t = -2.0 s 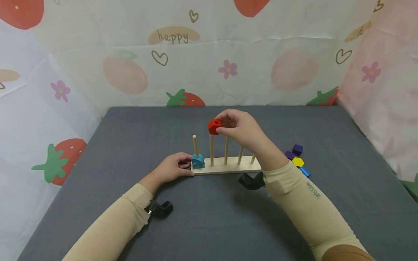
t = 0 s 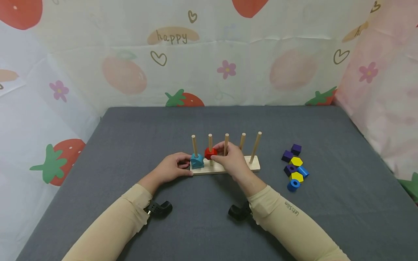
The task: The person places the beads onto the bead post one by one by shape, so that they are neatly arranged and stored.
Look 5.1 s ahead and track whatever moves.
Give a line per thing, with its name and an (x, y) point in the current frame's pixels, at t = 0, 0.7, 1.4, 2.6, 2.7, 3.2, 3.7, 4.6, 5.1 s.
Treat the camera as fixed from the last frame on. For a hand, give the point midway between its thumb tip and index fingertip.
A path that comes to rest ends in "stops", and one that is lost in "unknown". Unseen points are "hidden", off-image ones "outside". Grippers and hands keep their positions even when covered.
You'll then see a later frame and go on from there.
red hexagonal bead: (210, 153) (211, 159) stops
right hand: (210, 151) (210, 157) (211, 152) (223, 130) (231, 129) (271, 133) (284, 153) (287, 173) (287, 179)

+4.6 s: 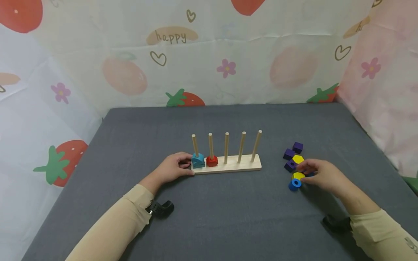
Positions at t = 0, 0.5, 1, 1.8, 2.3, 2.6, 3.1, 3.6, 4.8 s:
yellow hexagonal bead: (298, 176) (299, 179) (299, 182) (297, 161) (277, 145) (258, 136) (227, 128) (212, 127) (210, 136)
right hand: (289, 171) (288, 178) (288, 180) (285, 159) (267, 144) (251, 138) (223, 130) (209, 129) (210, 134)

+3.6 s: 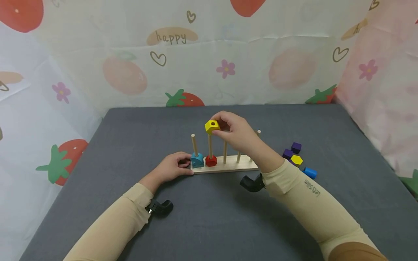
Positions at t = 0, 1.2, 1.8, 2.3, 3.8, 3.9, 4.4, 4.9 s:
yellow hexagonal bead: (212, 127) (209, 136) (210, 142) (211, 151) (211, 155) stops
right hand: (208, 129) (209, 134) (210, 141) (210, 149) (210, 135) (211, 133) (241, 119) (271, 126)

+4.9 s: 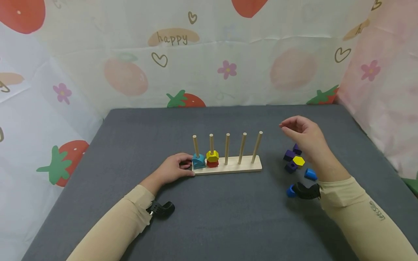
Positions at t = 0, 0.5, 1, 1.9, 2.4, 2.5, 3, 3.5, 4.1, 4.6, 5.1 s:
yellow hexagonal bead: (298, 162) (298, 162) (298, 162) (300, 164) (299, 157) (297, 152) (277, 126) (246, 120) (221, 127) (211, 131) (211, 135)
right hand: (273, 126) (283, 142) (288, 152) (290, 163) (287, 154) (284, 149) (266, 127) (238, 123) (216, 129) (208, 132) (207, 136)

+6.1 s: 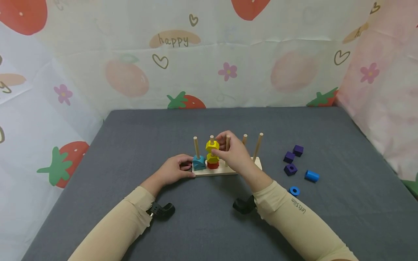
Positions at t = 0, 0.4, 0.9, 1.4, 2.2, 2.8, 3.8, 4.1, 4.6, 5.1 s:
purple cube bead: (291, 170) (291, 170) (291, 170) (291, 170) (291, 170) (291, 170) (289, 171) (289, 171) (284, 150) (272, 122)
right hand: (212, 144) (212, 148) (212, 147) (214, 132) (252, 132) (279, 148) (280, 167) (281, 168) (276, 148) (265, 124)

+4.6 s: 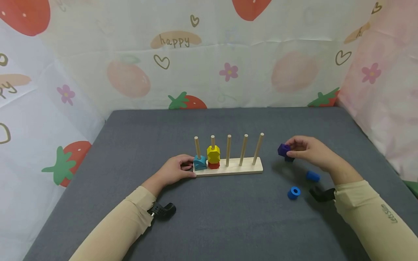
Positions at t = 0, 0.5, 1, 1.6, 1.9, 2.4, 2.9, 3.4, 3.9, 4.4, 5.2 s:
purple cube bead: (284, 150) (272, 122) (243, 125) (229, 132) (230, 132) (229, 138) (229, 144) (228, 153) (228, 159) (227, 163) (227, 164)
right hand: (277, 149) (265, 124) (239, 126) (225, 133) (226, 133) (227, 135) (228, 139) (227, 152) (227, 157) (228, 157) (230, 134)

